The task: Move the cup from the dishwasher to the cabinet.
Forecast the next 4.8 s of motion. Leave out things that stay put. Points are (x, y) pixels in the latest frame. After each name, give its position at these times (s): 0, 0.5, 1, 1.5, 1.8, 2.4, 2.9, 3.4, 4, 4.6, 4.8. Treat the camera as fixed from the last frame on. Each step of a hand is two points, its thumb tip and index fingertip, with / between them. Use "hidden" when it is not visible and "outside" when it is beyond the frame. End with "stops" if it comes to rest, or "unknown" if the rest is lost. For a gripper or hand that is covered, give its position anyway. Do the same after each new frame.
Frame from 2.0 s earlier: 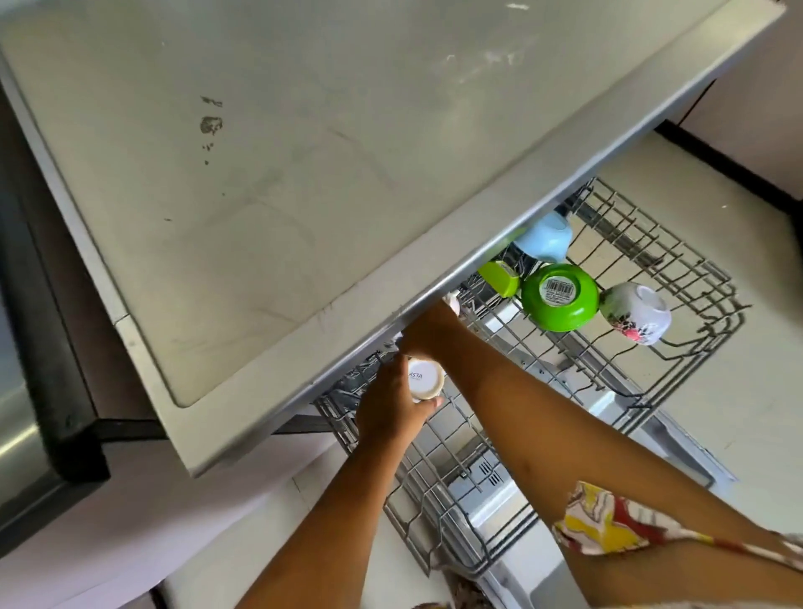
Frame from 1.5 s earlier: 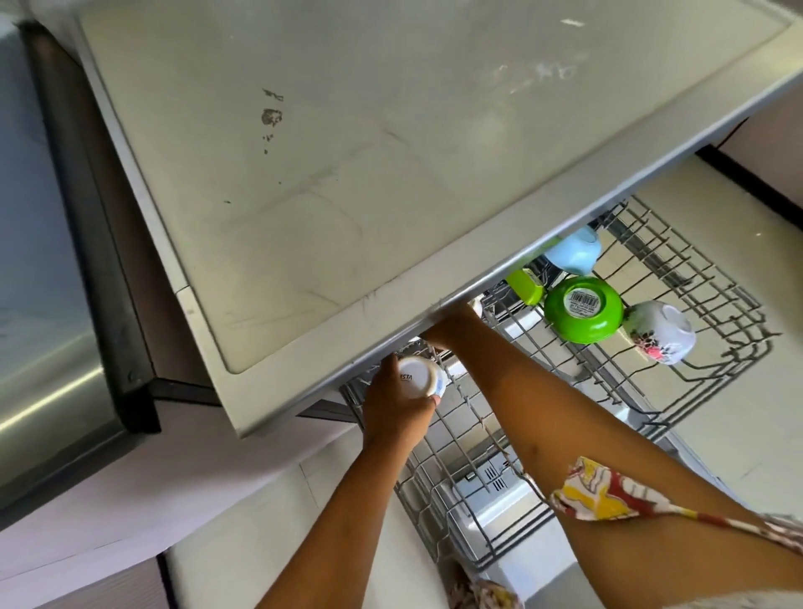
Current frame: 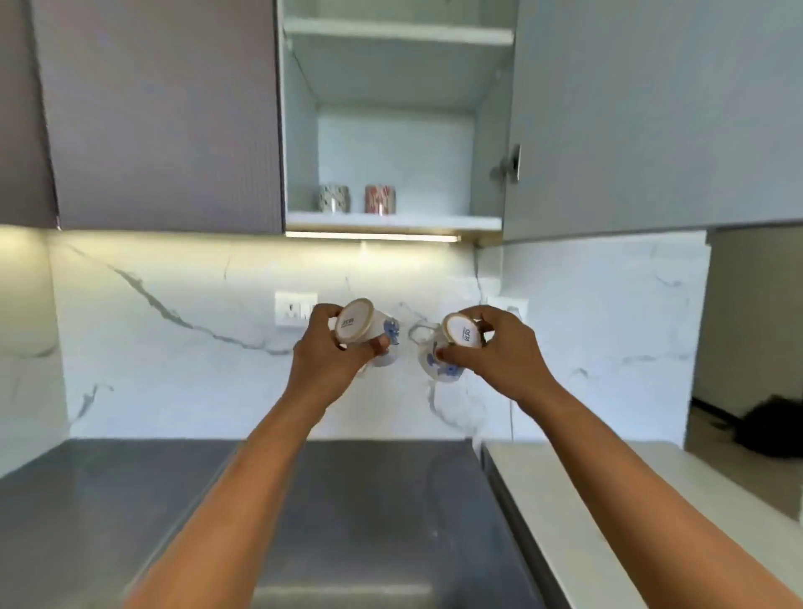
white mug with blue flowers: (369, 331) (368, 174) (350, 190) (331, 214) (327, 215) (328, 214) (329, 216) (328, 216) (307, 215) stops
white mug with blue flowers: (450, 348) (417, 193) (400, 213) (389, 220) (388, 220) (383, 218) (378, 218) (379, 217) hidden hidden hidden
left hand: (388, 337)/(350, 309) (363, 185)/(348, 158) (363, 191)/(347, 179) (347, 214)/(341, 216) (342, 205)/(338, 214) (337, 210)/(320, 204) (337, 213)/(325, 208) (337, 210)/(328, 199) (355, 205)/(362, 194) (503, 456)/(508, 434) (606, 595)/(610, 565)
right hand: (439, 357)/(454, 329) (414, 191)/(421, 180) (393, 206)/(401, 206) (379, 211)/(386, 212) (379, 214)/(382, 209) (375, 221)/(382, 207) (372, 226)/(378, 211) (379, 221)/(382, 203) (386, 211)/(371, 200) (518, 435)/(514, 425) (641, 598)/(630, 579)

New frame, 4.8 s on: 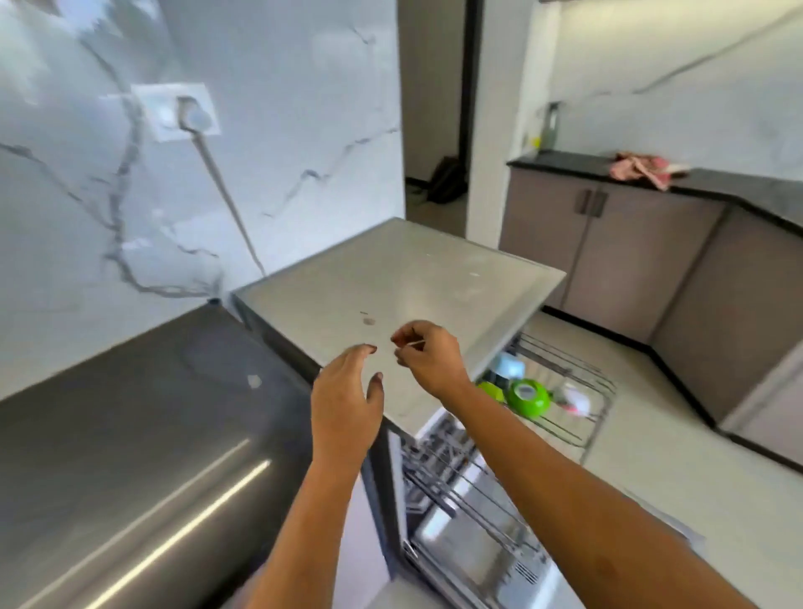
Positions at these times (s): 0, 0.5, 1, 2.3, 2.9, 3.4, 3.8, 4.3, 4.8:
white mug with orange and pink pattern: hidden (485, 409) (461, 407) (470, 417) (438, 515) (136, 473) outside hidden outside
small green square dish: (492, 392) (492, 392) (492, 392) (501, 393) (488, 475) (229, 416) outside outside outside
left hand: (377, 375)/(374, 348) (491, 474)/(488, 453) (466, 423)/(444, 403) (479, 423)/(465, 407) (449, 528)/(428, 498) (124, 475)/(71, 449) unknown
right hand: (402, 356)/(391, 347) (544, 450)/(529, 444) (463, 426)/(467, 399) (509, 405)/(510, 385) (500, 454)/(471, 470) (239, 373)/(189, 414) outside unknown

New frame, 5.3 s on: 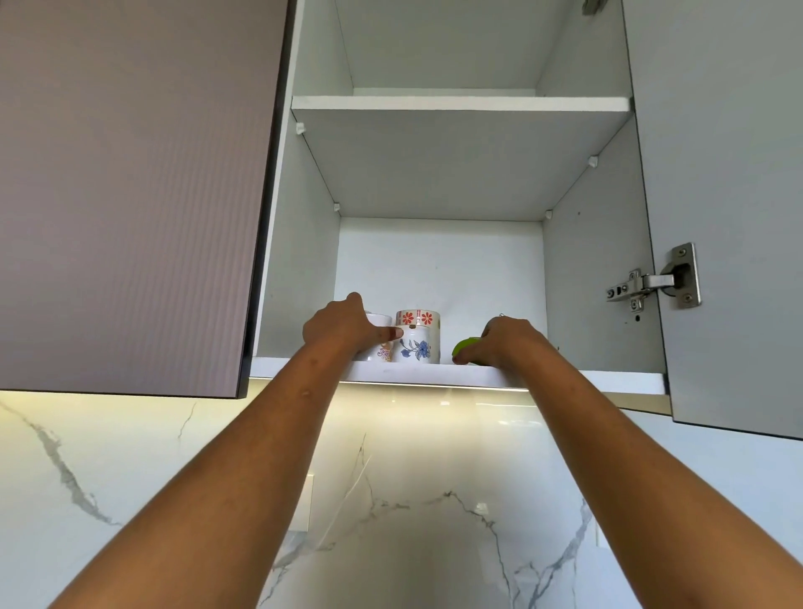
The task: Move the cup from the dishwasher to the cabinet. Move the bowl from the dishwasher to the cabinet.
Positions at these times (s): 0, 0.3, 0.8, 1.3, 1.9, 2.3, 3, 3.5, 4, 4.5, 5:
small green square dish: (467, 349) (485, 355) (539, 359) (602, 364) (604, 365) (584, 355) stops
left hand: (401, 328)/(358, 314) (405, 327)/(358, 303) (478, 339)/(470, 315) (542, 360)/(530, 340) (520, 327)/(523, 298) (546, 471)/(561, 424) unknown
right hand: (458, 358)/(482, 349) (476, 363)/(505, 344) (497, 361)/(532, 340) (545, 364)/(594, 334) (536, 354)/(597, 319) (558, 411)/(615, 374) unknown

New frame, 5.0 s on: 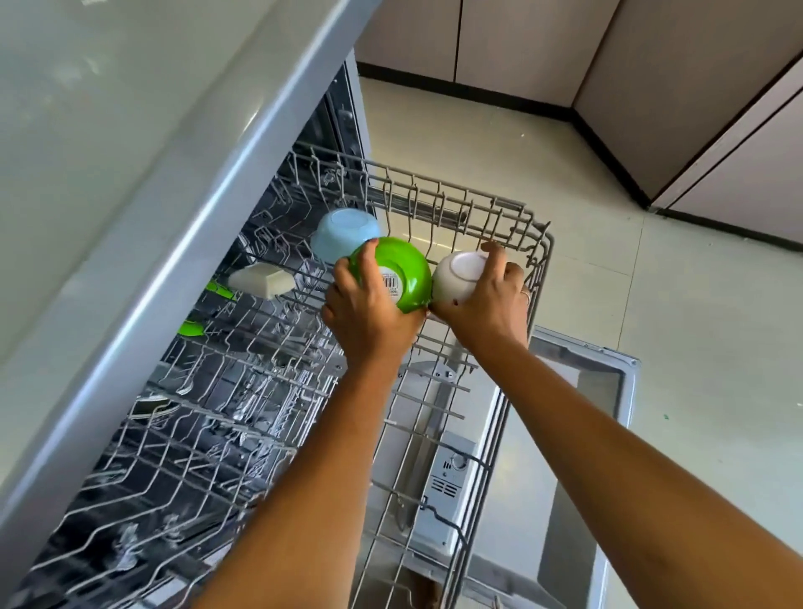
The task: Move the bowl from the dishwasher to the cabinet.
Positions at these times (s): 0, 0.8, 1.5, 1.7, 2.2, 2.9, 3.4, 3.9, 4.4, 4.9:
round green bowl with barcode sticker: (394, 275) outside hidden hidden hidden hidden hidden hidden hidden hidden
white bowl with pink flowers: (462, 279) outside hidden hidden hidden hidden hidden hidden hidden hidden
left hand: (428, 305)/(368, 243) outside unknown
right hand: (432, 291)/(484, 249) outside/(399, 586) unknown

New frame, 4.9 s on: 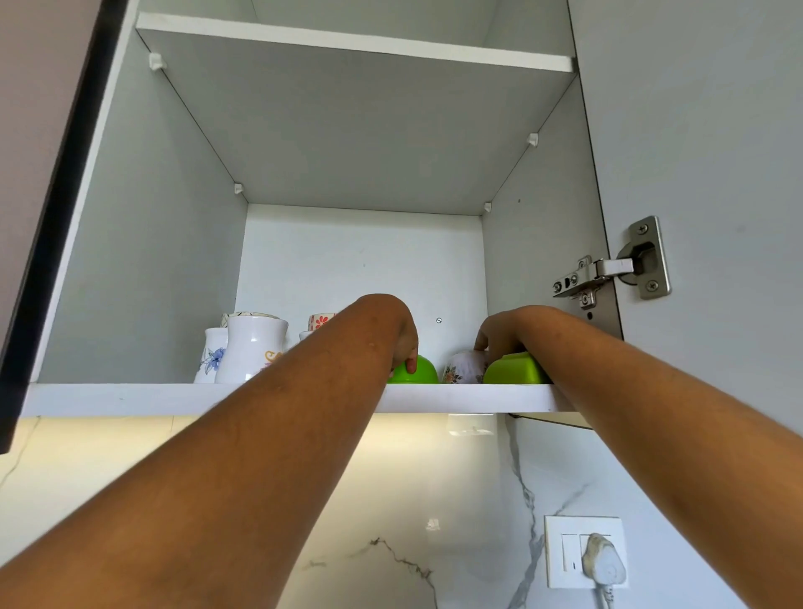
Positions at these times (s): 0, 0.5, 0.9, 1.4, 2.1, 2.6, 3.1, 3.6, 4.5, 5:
left hand: (387, 370)/(399, 365) (387, 358)/(400, 346) (381, 352)/(397, 349) (369, 348)/(367, 351) (379, 348)/(381, 349) (400, 332)/(413, 335) (410, 350)/(417, 352) (383, 348)/(392, 354) unknown
right hand: (492, 359)/(484, 353) (492, 360)/(486, 354) (490, 357)/(481, 349) (490, 361)/(481, 354) (492, 365)/(488, 356) (486, 318)/(492, 342) (466, 378)/(492, 365) (448, 308)/(483, 334) unknown

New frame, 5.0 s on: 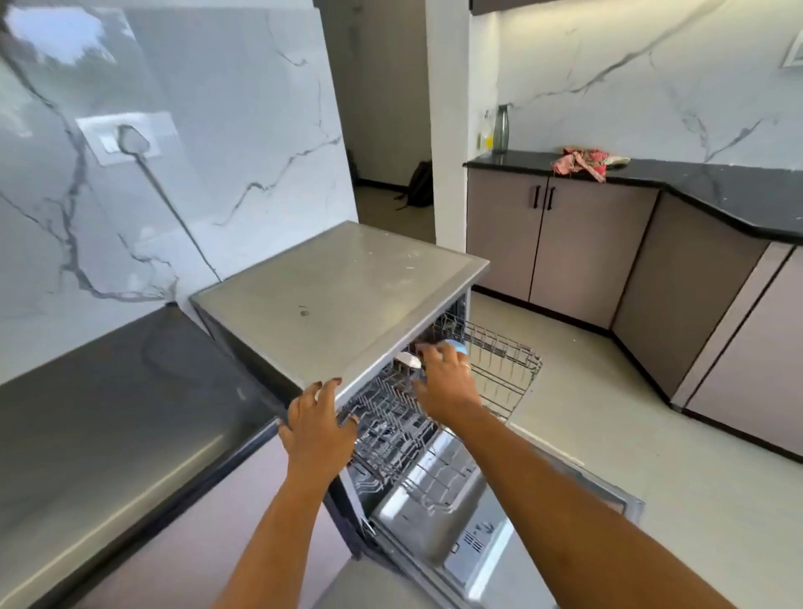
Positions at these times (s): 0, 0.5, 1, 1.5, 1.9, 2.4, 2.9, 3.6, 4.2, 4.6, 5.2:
light blue bowl: (454, 348) (454, 348) (454, 348) (445, 342) (445, 342) (441, 380) (396, 430) outside outside outside outside
small white square dish: (408, 360) (408, 360) (408, 360) (413, 359) (415, 356) (416, 404) (353, 473) outside outside outside outside
left hand: (352, 414)/(339, 376) (439, 408)/(439, 402) (413, 374)/(408, 365) (423, 359)/(415, 350) (420, 355)/(412, 350) (430, 404)/(406, 396) (383, 482)/(325, 458) outside unknown
right hand: (414, 378)/(420, 341) (508, 402)/(507, 386) (446, 362)/(460, 353) (430, 345)/(462, 348) (432, 346)/(459, 349) (427, 387)/(457, 384) (380, 447)/(402, 419) outside outside outside outside

